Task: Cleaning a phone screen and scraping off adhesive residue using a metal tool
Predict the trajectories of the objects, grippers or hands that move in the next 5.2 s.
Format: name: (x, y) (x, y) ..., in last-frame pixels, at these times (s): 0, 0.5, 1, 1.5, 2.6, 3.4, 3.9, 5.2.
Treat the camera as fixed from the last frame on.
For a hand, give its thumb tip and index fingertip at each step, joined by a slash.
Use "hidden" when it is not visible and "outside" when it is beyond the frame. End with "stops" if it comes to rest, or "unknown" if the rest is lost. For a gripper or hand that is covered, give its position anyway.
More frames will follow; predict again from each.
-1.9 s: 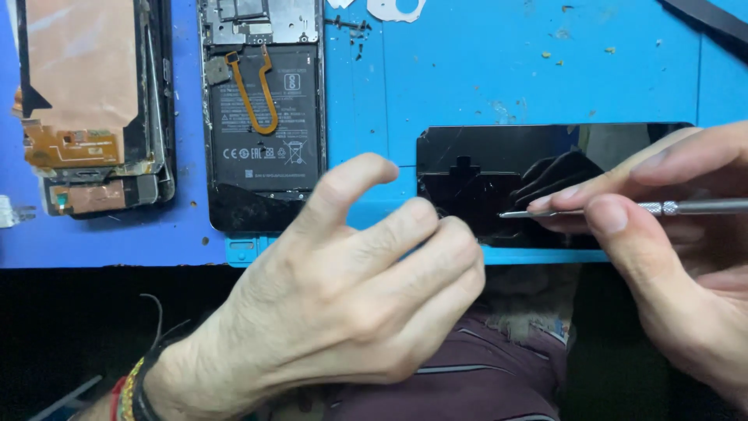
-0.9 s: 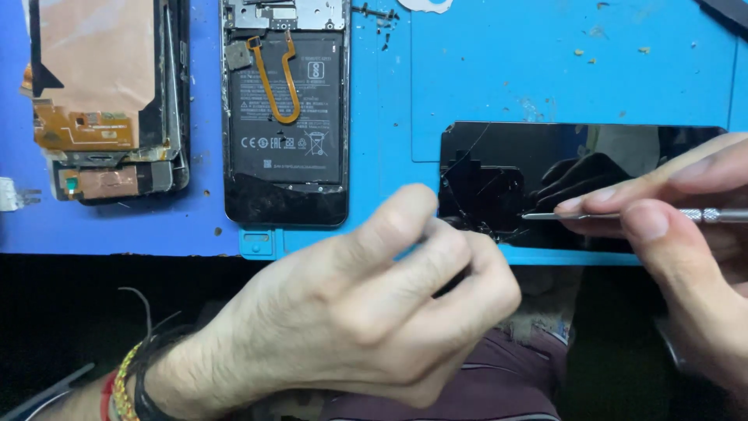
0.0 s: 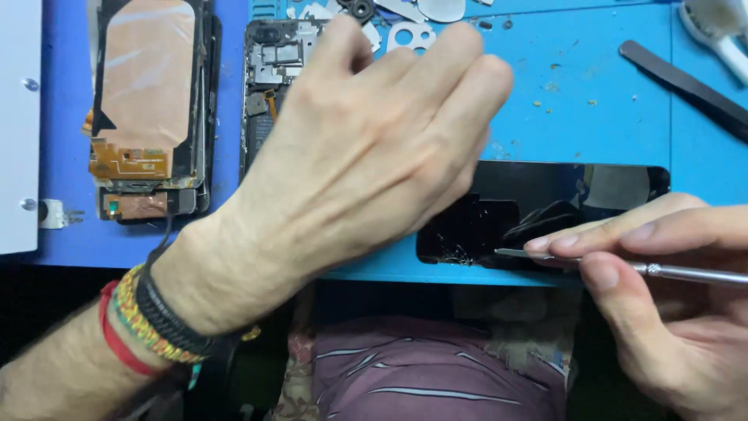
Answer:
metal scraper with flat blade: (637, 268) (655, 266) (601, 257) (631, 302) (643, 307) (611, 301) (639, 298) (601, 291)
left hand: (467, 86)/(468, 100) (494, 111)/(473, 84) (404, 285)/(428, 267) (389, 263)/(409, 243) (394, 261)/(414, 242) (391, 257)/(414, 240) (391, 260)/(411, 244) (377, 271)/(411, 247)
right hand: (600, 250)/(639, 239) (603, 255)/(653, 231) (616, 259)/(629, 224) (624, 294)/(592, 291) (631, 310)/(596, 293) (624, 297)/(566, 291) (650, 294)/(595, 292) (616, 325)/(605, 306)

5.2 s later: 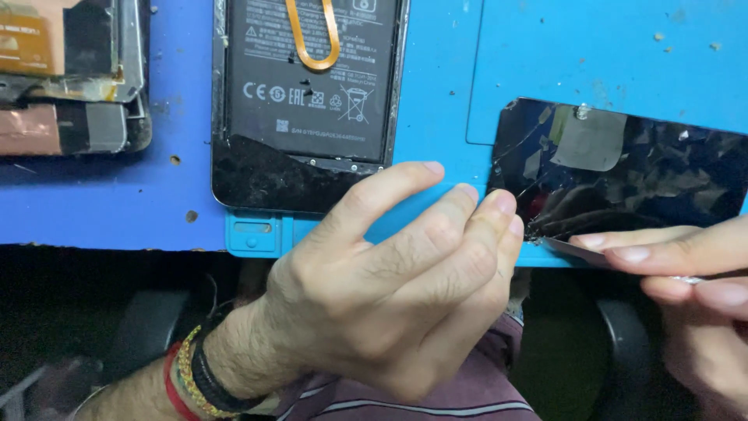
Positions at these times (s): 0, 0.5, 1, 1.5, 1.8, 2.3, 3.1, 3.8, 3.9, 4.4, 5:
metal scraper with flat blade: (684, 278) (664, 288) (682, 282) (682, 286) (678, 276) (673, 274) (681, 272) (692, 275) (687, 273) (674, 284) (679, 266)
right hand: (694, 315)/(697, 298) (678, 301)/(612, 270) (682, 305)/(671, 301) (659, 288)/(624, 269) (690, 291)/(639, 272) (674, 275)/(675, 285) (671, 263)/(627, 262) (686, 267)/(638, 255) (692, 277)/(692, 281) (663, 271)/(616, 269) (657, 259)/(610, 252)

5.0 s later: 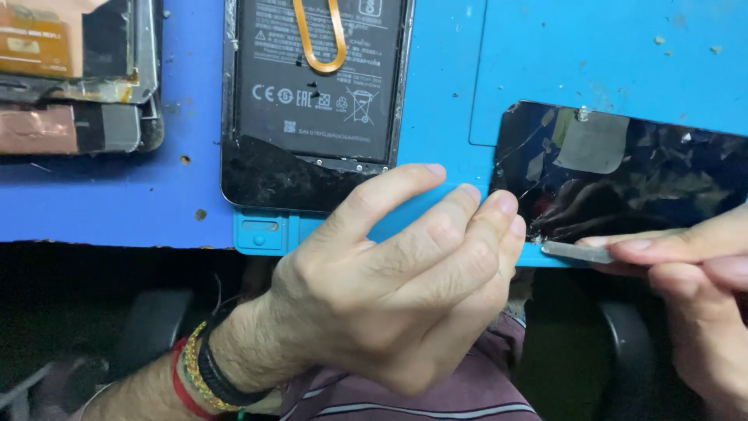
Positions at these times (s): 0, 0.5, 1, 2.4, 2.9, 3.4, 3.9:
cracked black phone screen: (624, 184) (624, 182) (625, 184) (628, 185) (626, 185) (628, 186) (640, 186)
metal scraper with flat blade: (681, 267) (665, 270) (674, 275) (669, 275) (647, 273) (663, 266) (703, 249)
left hand: (498, 274)/(514, 232) (501, 273)/(517, 232) (499, 273)/(515, 232) (519, 262)/(511, 247) (506, 286)/(478, 281) (503, 280)/(477, 285) (523, 270)/(530, 258)
right hand: (659, 259)/(613, 253) (646, 252)/(605, 258) (654, 258)/(606, 260) (651, 262)/(603, 262) (618, 260)/(580, 259) (643, 256)/(602, 254) (713, 237)/(675, 239)

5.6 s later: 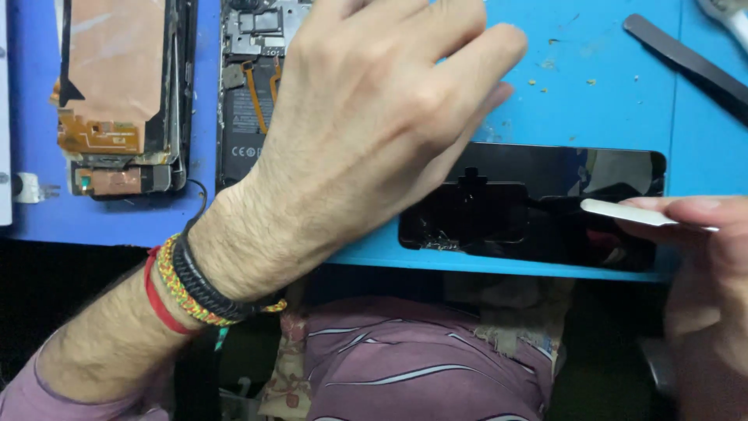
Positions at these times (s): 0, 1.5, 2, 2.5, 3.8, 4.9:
cracked black phone screen: (532, 206) (532, 206) (532, 206) (530, 199) (530, 201) (610, 199)
metal scraper with flat blade: (707, 227) hidden hidden (644, 260) outside hidden
left hand: (489, 58)/(457, 83) (306, 227)/(303, 221) (277, 190)/(305, 199) (386, 268)/(419, 240) (428, 244)/(424, 219) (362, 273)/(341, 266)

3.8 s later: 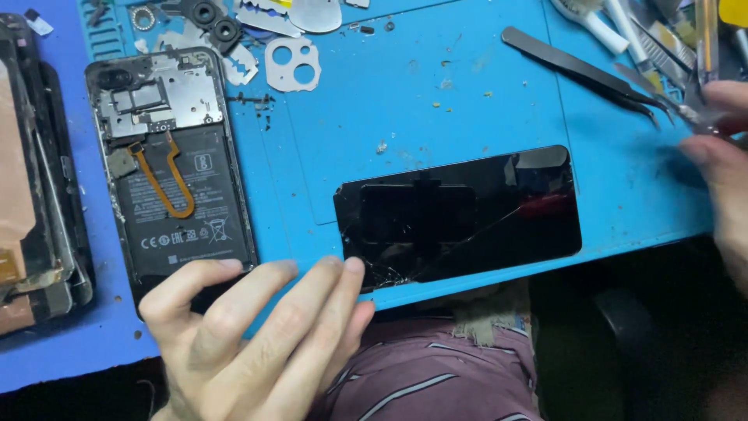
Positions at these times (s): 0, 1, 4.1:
cracked black phone screen: (458, 219) (531, 187) (373, 337)
left hand: (368, 300)/(360, 271) (303, 361)/(283, 350) (375, 375)/(381, 378)
right hand: (688, 135)/(705, 86) (565, 190)/(575, 166) (438, 337)/(429, 310)

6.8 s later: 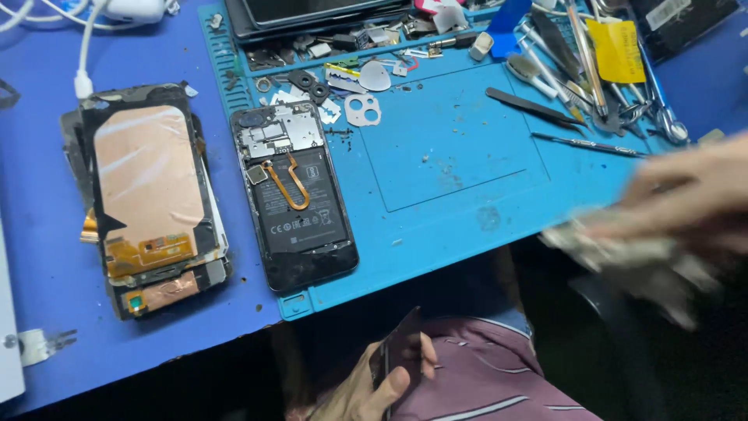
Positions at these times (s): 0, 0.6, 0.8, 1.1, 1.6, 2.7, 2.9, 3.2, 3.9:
cracked black phone screen: (400, 360) (386, 355) (391, 354) (387, 352) (388, 357) (413, 361) (442, 321) (502, 238) (478, 194)
dirty beige cleaning rag: (637, 255) (683, 295) (486, 106) (722, 374) outside (713, 69) outside outside hidden
left hand: (404, 368)/(435, 360) (395, 359)/(426, 351) (397, 367)/(425, 351) (397, 359)/(422, 347) (402, 369)/(422, 351) (455, 381)/(440, 336) (535, 325)/(537, 335) (612, 196)/(540, 151) (374, 302)/(284, 304)
right hand: (630, 213)/(541, 198) (718, 178)/(630, 175) (501, 107)/(456, 89) (675, 309)/(696, 309) (689, 293)/(671, 314) unknown

